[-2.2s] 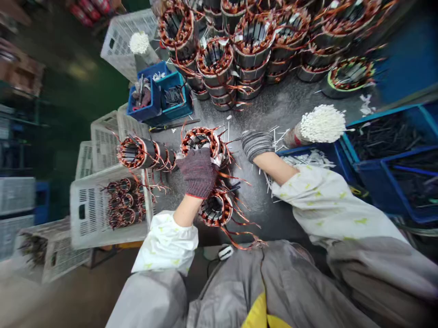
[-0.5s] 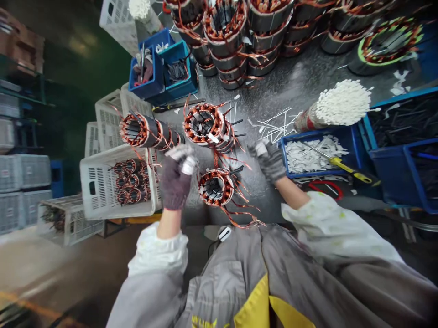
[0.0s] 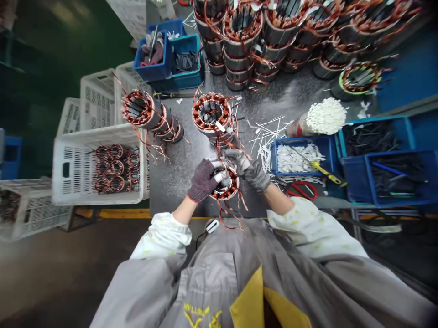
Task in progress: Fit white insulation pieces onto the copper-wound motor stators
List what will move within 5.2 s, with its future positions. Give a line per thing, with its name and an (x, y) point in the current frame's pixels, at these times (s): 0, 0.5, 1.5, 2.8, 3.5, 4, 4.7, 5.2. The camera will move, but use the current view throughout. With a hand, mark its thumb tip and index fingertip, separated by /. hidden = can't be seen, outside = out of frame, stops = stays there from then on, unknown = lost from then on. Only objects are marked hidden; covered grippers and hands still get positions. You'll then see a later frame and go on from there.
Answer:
copper-wound stator: (224, 183) (222, 183) (219, 186) (183, 168) (174, 181) stops
left hand: (224, 173)/(224, 168) (201, 165)/(204, 156) (206, 186)/(198, 174) (194, 173)/(189, 166) (171, 166)/(170, 161) (189, 185)/(183, 175) (193, 187)/(184, 175) (193, 186)/(185, 174)

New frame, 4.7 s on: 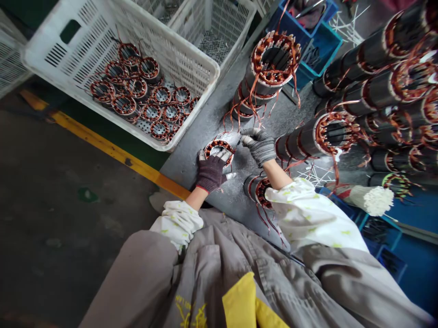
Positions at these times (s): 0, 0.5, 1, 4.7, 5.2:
copper-wound stator: (218, 156) (218, 156) (219, 151) (241, 151) (241, 151)
copper-wound stator: (250, 188) (250, 188) (250, 188) (265, 197) (268, 198)
left hand: (231, 173)/(229, 155) (230, 172)/(229, 155) (225, 165)/(228, 151) (263, 196)/(264, 190) (264, 193)/(263, 188)

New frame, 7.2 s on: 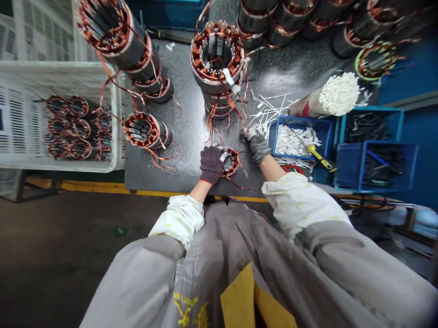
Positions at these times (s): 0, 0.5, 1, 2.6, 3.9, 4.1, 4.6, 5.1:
copper-wound stator: (227, 162) (218, 166) (159, 151) (122, 70) stops
copper-wound stator with white tag: (218, 56) (218, 56) (218, 56) (208, 67) (229, 143) stops
left hand: (225, 154)/(224, 150) (227, 171)/(226, 161) (177, 163)/(168, 150) (242, 102)/(215, 95) (243, 138)/(242, 123) (242, 129)/(242, 117) (240, 129)/(241, 119) (238, 129)/(240, 118)

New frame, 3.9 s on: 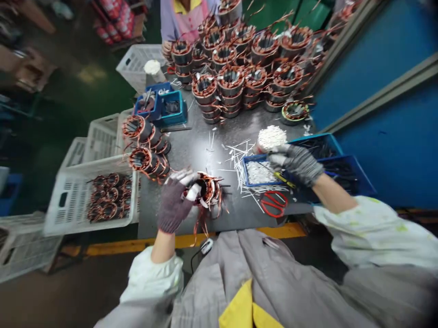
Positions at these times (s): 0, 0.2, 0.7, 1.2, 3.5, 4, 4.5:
left hand: (196, 187)/(198, 178) (201, 180)/(203, 172) (201, 180)/(203, 173) (200, 181)/(202, 173) (270, 174)/(270, 170) (264, 156)/(264, 151) (180, 182)/(181, 174)
right hand: (265, 158)/(264, 157) (232, 179)/(233, 176) (227, 181)/(223, 176) (221, 173)/(218, 175) (274, 185)/(260, 177) (233, 193)/(233, 194) unknown

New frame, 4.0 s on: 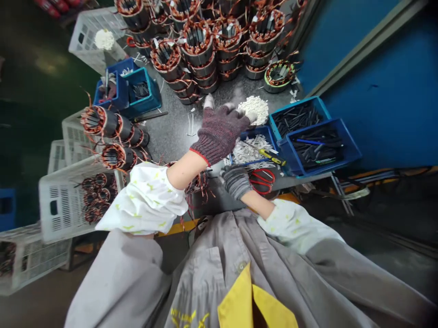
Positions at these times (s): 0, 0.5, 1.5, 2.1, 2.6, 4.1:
copper-wound stator with white tag: (177, 177) (177, 177) (182, 181) (178, 182) (176, 182) (170, 185)
left hand: (242, 134)/(243, 129) (151, 177)/(153, 168) (174, 172)/(177, 166) (176, 174)/(179, 169) (175, 172)/(176, 169) (171, 180)/(173, 171)

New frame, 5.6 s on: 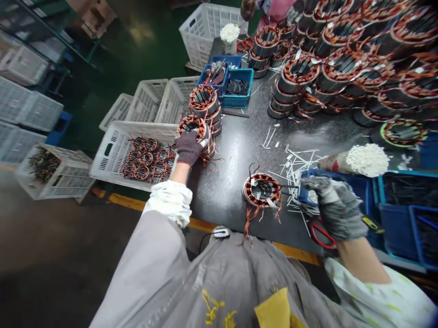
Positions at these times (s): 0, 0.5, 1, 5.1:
copper-wound stator: (262, 190) (265, 189) (261, 187) (224, 170)
left hand: (209, 141)/(200, 133) (253, 194)/(250, 186) (252, 186)/(250, 177) (257, 184)/(255, 177)
right hand: (318, 187)/(304, 184) (290, 188)/(275, 185) (266, 200)/(264, 199) unknown

